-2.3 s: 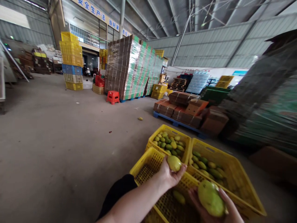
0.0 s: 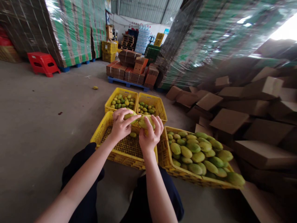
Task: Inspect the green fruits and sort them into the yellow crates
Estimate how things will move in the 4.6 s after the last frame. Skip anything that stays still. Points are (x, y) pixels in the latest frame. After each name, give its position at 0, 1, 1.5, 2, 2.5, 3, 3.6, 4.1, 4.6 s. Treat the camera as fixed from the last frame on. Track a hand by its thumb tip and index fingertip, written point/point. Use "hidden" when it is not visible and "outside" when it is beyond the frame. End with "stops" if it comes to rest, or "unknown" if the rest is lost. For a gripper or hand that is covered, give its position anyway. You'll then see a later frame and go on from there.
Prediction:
left hand: (126, 120)/(140, 115) (125, 112)/(133, 111) (124, 115)/(131, 114) (135, 118)/(131, 116) (134, 121)/(128, 115) (135, 127)/(128, 111) (133, 122)/(125, 107) (135, 123)/(129, 106) (137, 126)/(130, 109)
right hand: (147, 127)/(144, 117) (151, 117)/(143, 116) (151, 117)/(145, 119) (146, 122)/(149, 121) (139, 126)/(152, 119) stops

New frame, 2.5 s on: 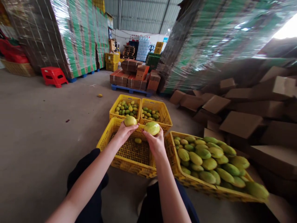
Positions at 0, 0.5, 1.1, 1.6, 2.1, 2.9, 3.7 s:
yellow-green fruit: (130, 121) (134, 124) (131, 122) (134, 122) (136, 123) (124, 117) (127, 129)
large yellow-green fruit: (152, 128) (151, 127) (152, 128) (152, 128) (152, 128) hidden (147, 138)
left hand: (139, 126)/(133, 121) (140, 132)/(132, 117) (137, 128)/(130, 113) (139, 129)/(133, 113) (141, 132)/(134, 115) (131, 123)/(121, 112) (127, 116)/(131, 122)

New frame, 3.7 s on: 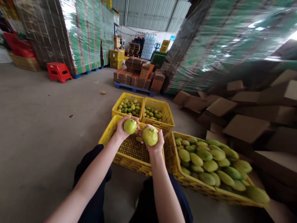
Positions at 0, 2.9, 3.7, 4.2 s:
left hand: (131, 114)/(135, 120) (116, 151)/(115, 153) (114, 152)/(114, 154) (112, 160)/(108, 159)

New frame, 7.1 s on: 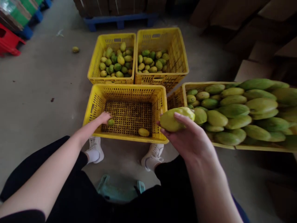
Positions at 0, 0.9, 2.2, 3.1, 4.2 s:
ridged yellow-green fruit: (176, 120) (134, 134) (129, 128) (128, 126) (131, 129)
ridged green fruit: (111, 122) (114, 115) (112, 111) (115, 113) (111, 110)
left hand: (118, 113)/(116, 110) (113, 143)/(98, 113) (106, 127)/(85, 113) (97, 104)/(119, 119) (104, 143)/(94, 108)
right hand: (171, 112)/(170, 112) (115, 147)/(136, 117) (114, 136)/(135, 110) (133, 108)/(117, 123) (114, 143)/(144, 108)

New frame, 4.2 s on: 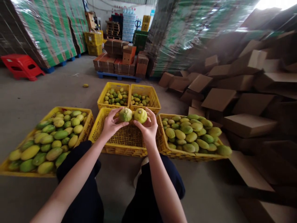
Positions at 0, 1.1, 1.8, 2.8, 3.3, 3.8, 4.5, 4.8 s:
ridged yellow-green fruit: (140, 116) (135, 122) (134, 119) (131, 121) (133, 125) (136, 132) (132, 121) (130, 120)
ridged green fruit: (125, 115) (117, 117) (117, 116) (118, 119) (116, 123) (115, 130) (119, 119) (118, 117)
left hand: (128, 122)/(124, 109) (114, 110)/(119, 108) (112, 109)/(119, 107) (113, 113)/(114, 110) (114, 112)/(115, 113) (112, 112)/(114, 122) (115, 113)/(117, 111) (113, 112)/(117, 110)
right hand: (134, 120)/(144, 109) (139, 114)/(134, 116) (141, 112)/(134, 113) (135, 114)/(134, 112) (138, 115)/(136, 114) (139, 116)/(138, 124) (137, 116)/(135, 113) (136, 116)/(133, 112)

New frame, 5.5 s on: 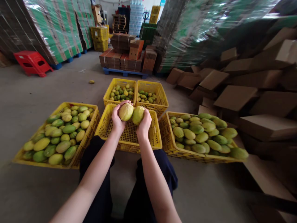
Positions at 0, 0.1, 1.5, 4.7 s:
ridged yellow-green fruit: (138, 115) (138, 115) (166, 121) hidden
ridged green fruit: (126, 111) (126, 112) (116, 115) hidden
left hand: (118, 104)/(126, 102) (118, 104)/(127, 102) (111, 112)/(119, 116) (110, 114)/(110, 110)
right hand: (145, 110)/(141, 108) (145, 110)/(141, 108) (174, 118)/(170, 114) (126, 125)/(127, 124)

